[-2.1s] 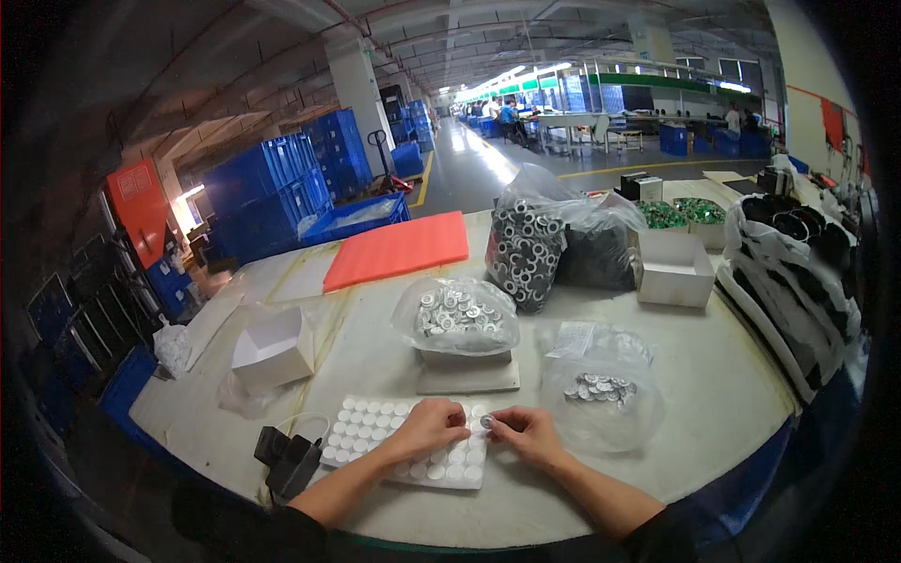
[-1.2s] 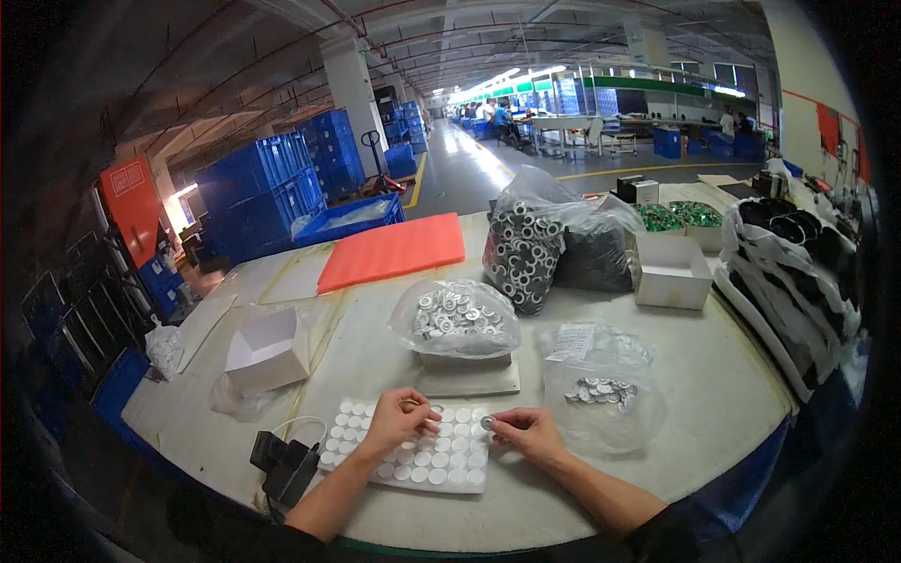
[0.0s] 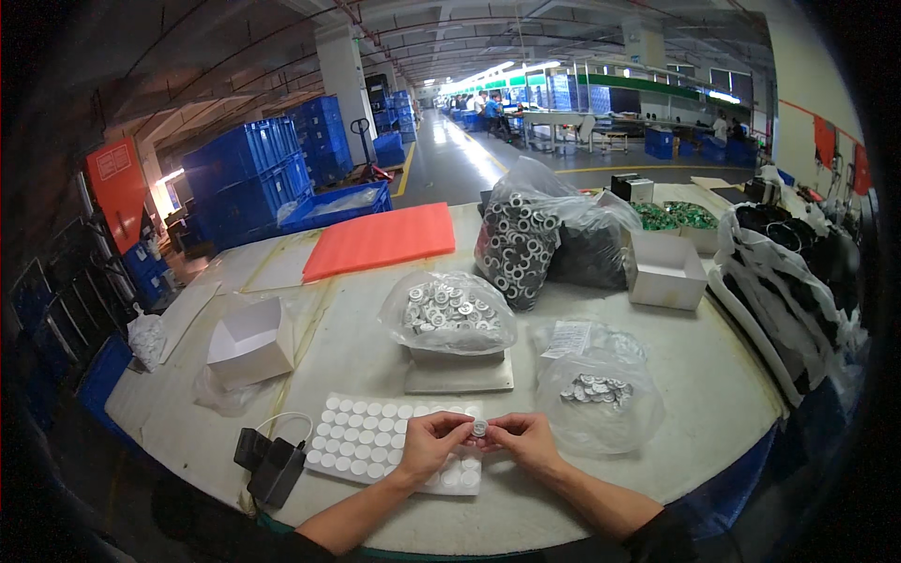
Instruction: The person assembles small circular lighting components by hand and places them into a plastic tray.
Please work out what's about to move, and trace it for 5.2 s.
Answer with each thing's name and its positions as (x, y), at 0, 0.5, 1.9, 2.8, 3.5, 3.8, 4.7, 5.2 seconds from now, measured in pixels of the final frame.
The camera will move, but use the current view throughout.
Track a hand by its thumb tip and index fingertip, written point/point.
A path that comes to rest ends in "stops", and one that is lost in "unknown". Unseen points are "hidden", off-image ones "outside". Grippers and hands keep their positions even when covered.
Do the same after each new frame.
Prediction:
small round silver-white disc: (479, 426) (481, 433) (476, 417) (469, 427) (447, 290) hidden hidden hidden
small round silver-white disc: hidden hidden hidden (477, 417) (473, 423) (494, 398) (475, 411) (476, 411)
left hand: (470, 425)/(472, 421) (474, 435)/(476, 427) (476, 431)/(479, 415) (466, 435)/(467, 426) (440, 287)/(428, 283) (436, 337)/(432, 336) (455, 415)/(450, 414) (458, 422)/(454, 420)
right hand: (489, 428)/(482, 426) (489, 434)/(486, 435) (614, 393)/(617, 390) (478, 425)/(481, 416) (474, 433)/(478, 425) (497, 403)/(497, 401) (482, 413)/(477, 412) (481, 412)/(477, 413)

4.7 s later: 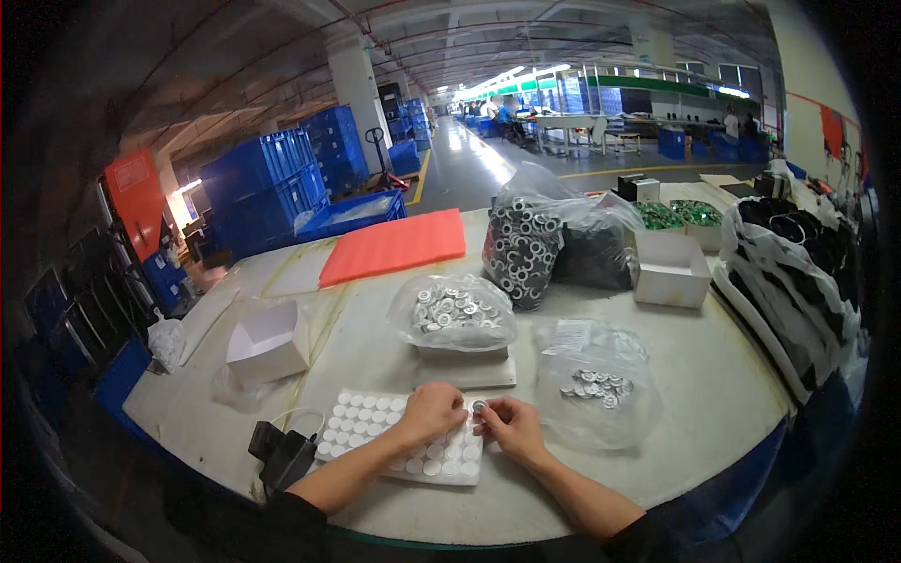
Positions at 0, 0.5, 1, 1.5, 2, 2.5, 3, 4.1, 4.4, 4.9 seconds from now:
small round silver-white disc: (479, 407) (479, 406) (476, 406) (474, 409) (471, 414) (472, 418) (472, 424) (475, 424) (473, 428) (457, 417)
left hand: (458, 411)/(455, 410) (462, 417)/(458, 415) (440, 398)/(439, 399) (456, 409)/(458, 406) (463, 412)/(464, 412) (461, 414)/(463, 412) (466, 426)/(469, 420) (474, 431)/(478, 421) (474, 437)/(477, 428) (456, 415)/(457, 414)
right hand: (484, 408)/(480, 408) (484, 407)/(481, 408) (482, 408)/(478, 409) (484, 409)/(479, 410) (480, 418)/(473, 416) (481, 421)/(476, 420) (479, 425)/(478, 428) (484, 419)/(485, 424) (482, 425)/(486, 426) (613, 410)/(619, 401)

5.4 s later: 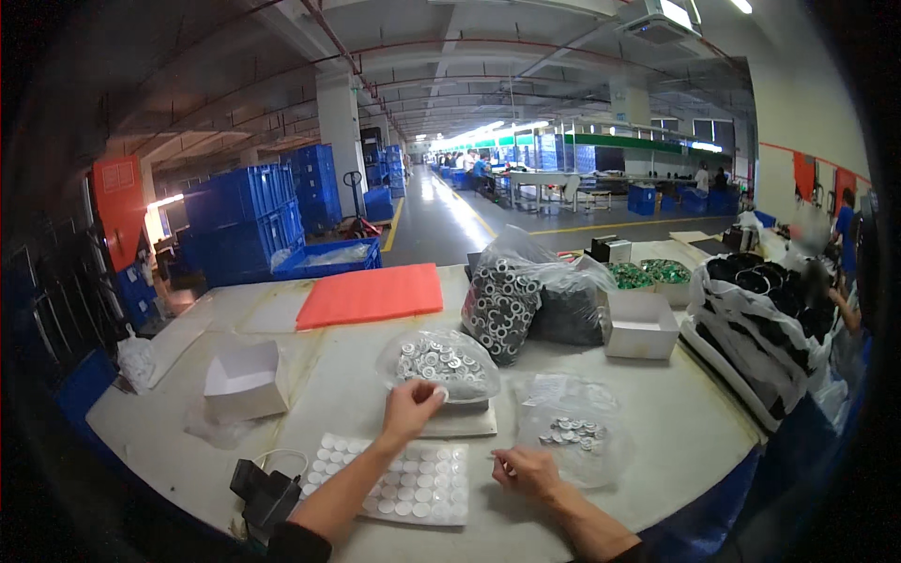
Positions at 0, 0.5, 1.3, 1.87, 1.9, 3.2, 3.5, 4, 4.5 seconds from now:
small round silver-white disc: (494, 456) (569, 434) hidden hidden hidden (456, 478) (444, 488) stops
left hand: (443, 395)/(438, 391) (491, 412)/(481, 402) (534, 414)/(526, 415) (526, 477)/(516, 467) (530, 498)/(525, 487) (417, 518)/(415, 514) stops
right hand: (503, 462)/(500, 454) (578, 439)/(580, 432) (570, 408)/(566, 404) (554, 440)/(555, 433) (557, 439)/(558, 431) (462, 479)/(458, 472) (451, 493)/(445, 483) stops

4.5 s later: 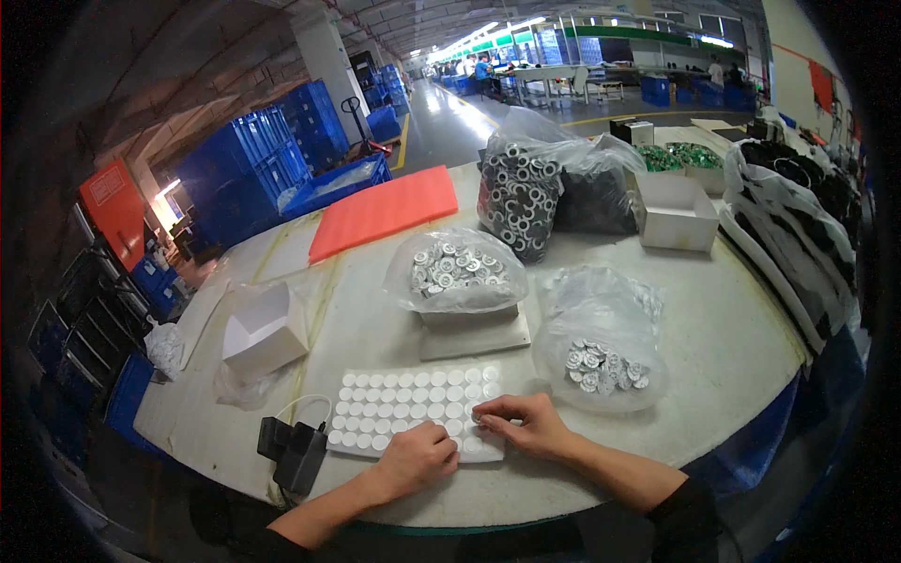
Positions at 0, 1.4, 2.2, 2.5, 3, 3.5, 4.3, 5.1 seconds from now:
small round silver-white disc: (479, 415) (479, 405) (488, 396) (488, 397) (488, 403) (489, 406) (495, 433) (492, 404)
left hand: (454, 455)/(448, 453) (435, 411)/(436, 414) (478, 400)/(471, 401) (476, 402)/(471, 400) (478, 406)/(479, 399) (481, 412)/(481, 403) (491, 433)/(493, 425) (482, 406)/(493, 395)
right hand: (486, 421)/(478, 411) (490, 408)/(483, 400) (498, 398)/(489, 394) (499, 399)/(489, 393) (498, 404)/(489, 396) (505, 410)/(499, 400) (504, 429)/(506, 423) (507, 393)/(502, 402)

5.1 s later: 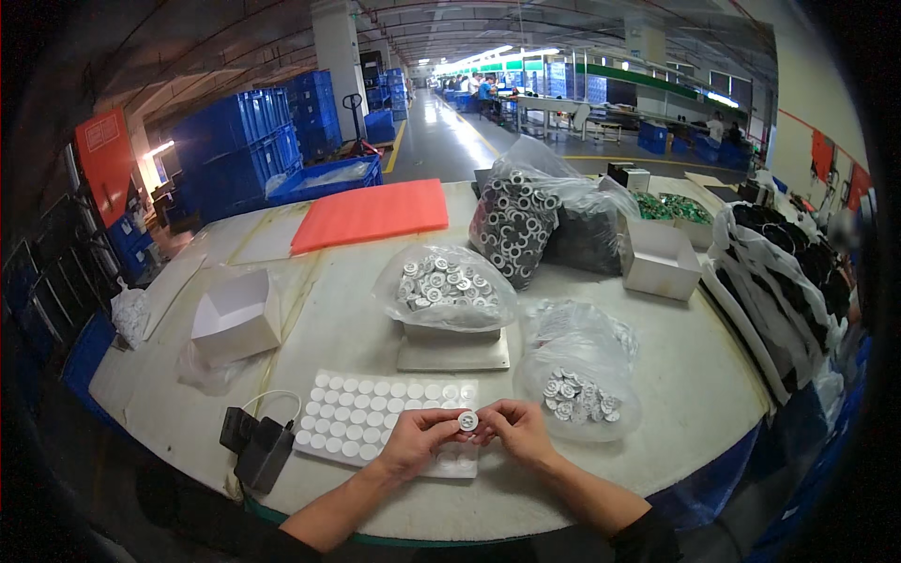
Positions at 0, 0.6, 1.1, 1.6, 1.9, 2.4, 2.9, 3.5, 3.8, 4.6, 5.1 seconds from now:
small round silver-white disc: (467, 421) (467, 430) (435, 409) (441, 362) (430, 262) hidden hidden hidden hidden hidden hidden
small round silver-white disc: hidden hidden hidden hidden hidden (538, 401) (477, 408) (473, 413) (470, 413) (467, 415) (468, 427)
left hand: (459, 422)/(470, 413) (468, 433)/(470, 425) (448, 411)/(446, 409) (445, 364)/(445, 355) (437, 267)/(427, 261) (430, 444)/(419, 438) (430, 450)/(424, 449) (403, 421)/(404, 423) (406, 414)/(410, 414) (459, 415)/(459, 410) (461, 424)/(464, 419)
right hand: (483, 412)/(477, 420) (473, 427)/(476, 427) (579, 406)/(589, 398) (584, 364)/(588, 371) (561, 378)/(567, 375) (534, 407)/(536, 399) (479, 415)/(478, 395) (476, 420)/(472, 406) (477, 413)/(471, 407) (480, 415)/(472, 413) (480, 426)/(478, 423)

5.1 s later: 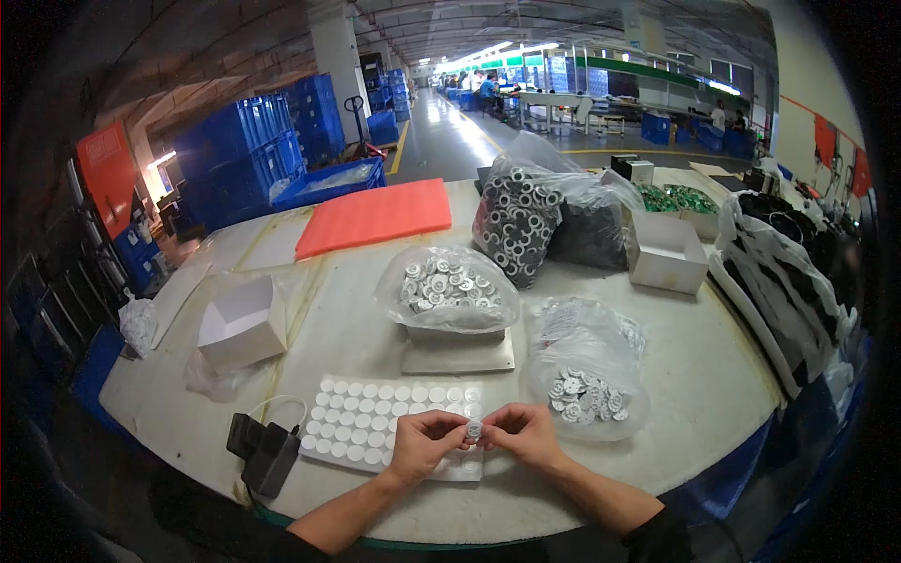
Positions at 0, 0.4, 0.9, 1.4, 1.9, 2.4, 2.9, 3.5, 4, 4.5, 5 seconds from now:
small round silver-white disc: (473, 429) (475, 446) (474, 429) (469, 431) (438, 402) (438, 395) (432, 267) hidden hidden hidden hidden
small round silver-white disc: hidden hidden hidden hidden hidden (478, 392) (470, 422) (475, 404) stops
left hand: (465, 427)/(469, 422) (474, 445)/(470, 438) (468, 430)/(470, 425) (478, 439)/(477, 432) (433, 396)/(436, 400) (430, 400)/(438, 395) (432, 268)/(431, 270) (438, 430)/(431, 422) (438, 434)/(433, 430) (440, 431)/(432, 423) (407, 401)/(400, 401)
right hand: (485, 429)/(483, 426) (479, 441)/(482, 439) (482, 431)/(484, 426) (484, 429)/(488, 430) (578, 393)/(582, 383) (483, 404)/(482, 391) (478, 438)/(471, 426) (484, 412)/(486, 390) (479, 414)/(480, 400) stops

